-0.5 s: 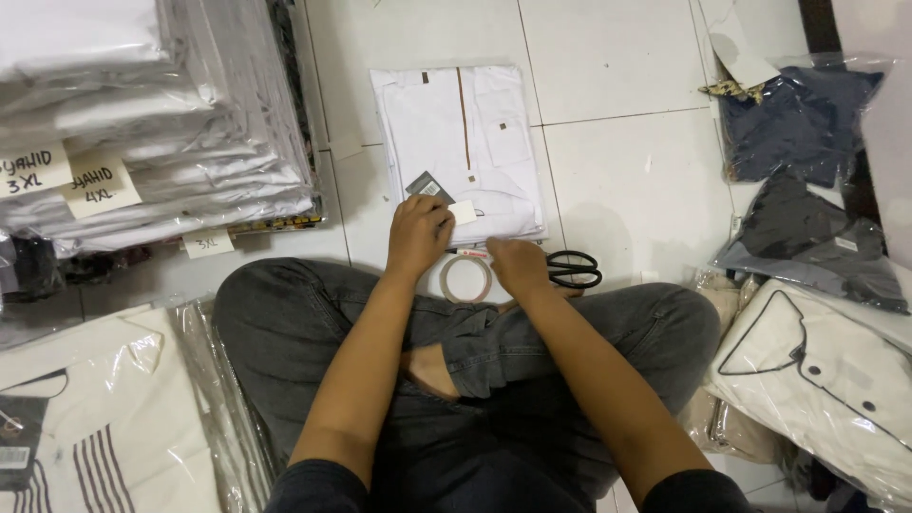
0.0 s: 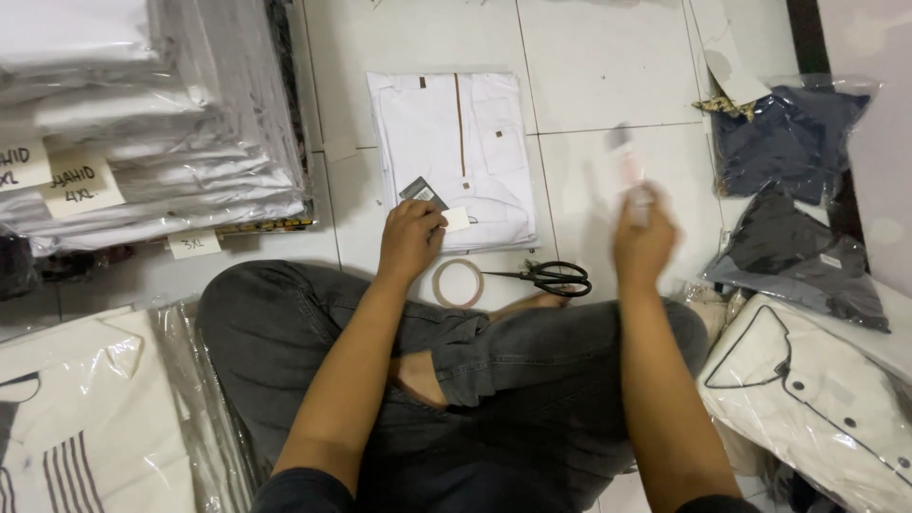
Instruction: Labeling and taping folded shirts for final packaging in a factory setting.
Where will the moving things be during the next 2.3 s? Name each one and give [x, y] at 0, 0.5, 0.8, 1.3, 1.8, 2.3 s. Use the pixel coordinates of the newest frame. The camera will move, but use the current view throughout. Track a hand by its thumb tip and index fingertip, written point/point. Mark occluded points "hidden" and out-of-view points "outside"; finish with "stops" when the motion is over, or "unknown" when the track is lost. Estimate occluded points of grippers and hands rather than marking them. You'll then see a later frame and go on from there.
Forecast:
white marker with black cap: [630, 174] [610, 175] [578, 191] [520, 235] [556, 247] [552, 246]
left hand: [440, 231]/[444, 227] [443, 228]/[450, 220] [441, 217]/[445, 207] [476, 239]/[473, 230] [502, 265]/[488, 288] [501, 267]/[498, 290]
right hand: [616, 202]/[615, 211] [603, 196]/[607, 192] [579, 211]/[581, 196] [532, 228]/[522, 225] [530, 245]/[524, 258] [526, 245]/[522, 259]

